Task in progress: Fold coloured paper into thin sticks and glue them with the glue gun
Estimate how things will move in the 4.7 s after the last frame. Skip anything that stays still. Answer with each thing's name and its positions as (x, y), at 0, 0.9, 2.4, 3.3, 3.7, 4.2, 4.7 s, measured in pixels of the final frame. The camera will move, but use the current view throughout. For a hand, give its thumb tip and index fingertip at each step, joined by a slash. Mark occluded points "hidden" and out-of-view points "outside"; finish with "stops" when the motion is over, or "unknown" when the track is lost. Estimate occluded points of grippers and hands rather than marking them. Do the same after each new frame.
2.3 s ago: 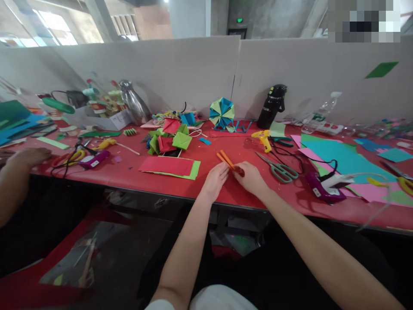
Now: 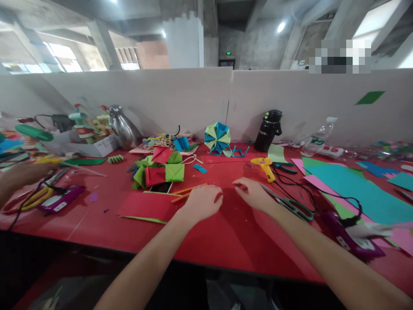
large red paper sheet: (227, 158) (237, 153) (219, 211) (201, 165) (195, 148) (189, 146) (224, 170)
left hand: (220, 194)/(220, 194) (195, 173)/(197, 178) (208, 179)/(208, 167) unknown
right hand: (237, 187)/(232, 184) (223, 158)/(220, 159) (249, 197)/(249, 196) (245, 236)/(252, 239) (260, 239)/(271, 248) (291, 276)/(302, 284) (267, 189)/(263, 185)

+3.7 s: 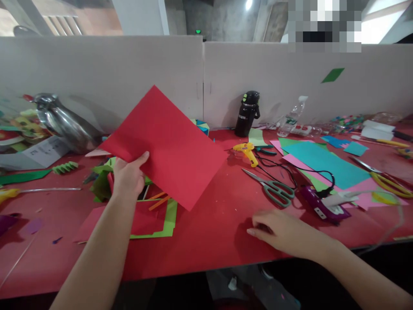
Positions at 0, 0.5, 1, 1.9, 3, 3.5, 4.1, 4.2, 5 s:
large red paper sheet: (168, 145) (160, 143) (205, 166) (222, 220) (233, 227) (232, 227) (234, 228) (234, 228) (234, 220)
left hand: (154, 152)/(141, 146) (144, 151)/(133, 148) (181, 162)/(174, 153) (199, 182)/(200, 182) (213, 190)/(216, 191) (216, 194)/(226, 191) (228, 205)/(234, 192) (229, 205)/(234, 192) (229, 212)/(231, 201)
right hand: (252, 233)/(263, 238) (283, 262)/(294, 267) (254, 181)/(248, 175) (259, 200)/(264, 203) (254, 189)/(246, 187) (245, 195)/(233, 192) (246, 207)/(233, 190) (247, 207)/(234, 191) (254, 192)/(254, 188)

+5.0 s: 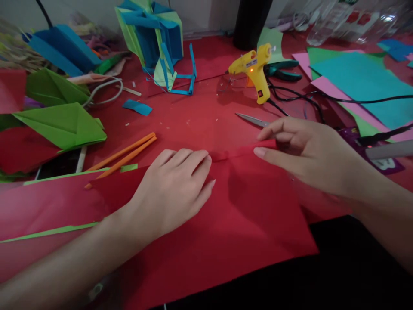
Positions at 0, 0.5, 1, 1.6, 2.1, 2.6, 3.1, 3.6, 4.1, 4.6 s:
large red paper sheet: (216, 220) (220, 240) (215, 236) (213, 234) (212, 232) (208, 231) (215, 227) (213, 232) (195, 239) (209, 221)
left hand: (212, 184)/(216, 165) (211, 170)/(208, 171) (211, 166)/(207, 173) (210, 163)/(204, 176) (210, 162)/(203, 177) (209, 163)/(204, 173) (207, 167)/(206, 176) (211, 178)/(210, 184) (202, 181)/(204, 188) (196, 174)/(197, 180)
right hand: (256, 151)/(256, 143) (220, 170)/(214, 152) (208, 166)/(222, 172) (203, 162)/(228, 175) (203, 165)/(229, 175) (205, 154)/(221, 168) (229, 131)/(237, 142) (220, 166)/(222, 165) (236, 156)/(237, 156) (245, 133)/(251, 137)

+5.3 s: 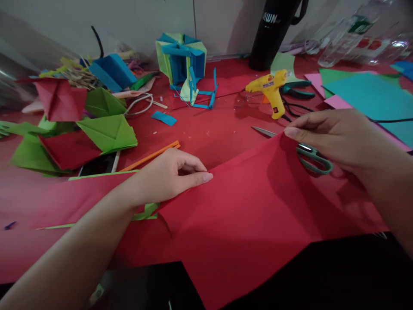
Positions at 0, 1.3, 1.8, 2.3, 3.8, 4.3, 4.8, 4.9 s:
large red paper sheet: (242, 211) (239, 200) (241, 199) (237, 196) (211, 239) (213, 239) (217, 239) (217, 239)
left hand: (212, 178)/(208, 186) (193, 157)/(186, 165) (185, 161)/(184, 158) (185, 151)/(186, 145) (218, 178)/(218, 168) (220, 177)/(219, 166) (219, 167)/(221, 170) (218, 167)/(221, 171)
right hand: (284, 131)/(286, 132) (292, 132)/(294, 133) (293, 133)/(295, 134) (295, 143)/(298, 141) (222, 173)/(223, 173) (221, 173)/(224, 172) (219, 170)/(227, 174) (219, 168)/(227, 174)

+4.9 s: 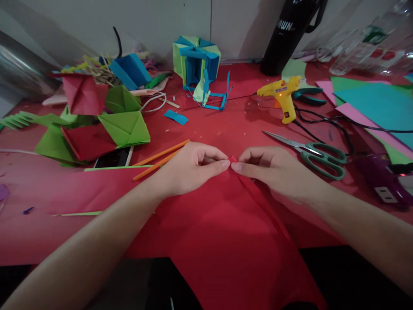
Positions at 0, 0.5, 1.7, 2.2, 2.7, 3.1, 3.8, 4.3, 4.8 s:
large red paper sheet: (229, 234) (233, 232) (230, 226) (227, 217) (234, 227) (230, 214) (233, 203) (230, 195) (229, 192)
left hand: (232, 165)/(233, 170) (233, 169)/(234, 169) (226, 152)/(221, 160) (208, 134)/(203, 143) (216, 142)/(212, 151) (207, 135)/(204, 142) (189, 120)/(184, 126) (181, 117)/(174, 118) (182, 123)/(175, 127)
right hand: (233, 166)/(239, 173) (232, 164)/(240, 172) (230, 165)/(255, 180) (238, 165)/(254, 182) (239, 161)/(242, 178) (239, 166)/(255, 177) (254, 165)/(284, 177) (276, 162)/(287, 177) (292, 167)/(295, 171)

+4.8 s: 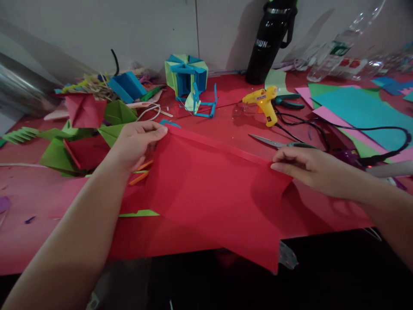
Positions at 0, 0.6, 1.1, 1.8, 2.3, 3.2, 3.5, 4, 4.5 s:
large red paper sheet: (218, 191) (234, 206) (236, 219) (249, 233) (223, 222) (213, 207) (213, 209) (226, 207) (230, 215)
left hand: (174, 132)/(168, 135) (190, 151)/(190, 151) (196, 162)/(197, 169) (207, 171)/(210, 176) (188, 160)/(190, 165) (178, 153)/(178, 157) (174, 158)/(177, 158) (185, 163)/(187, 164) (195, 166)/(194, 167)
right hand: (272, 165)/(277, 168) (273, 157)/(273, 159) unknown

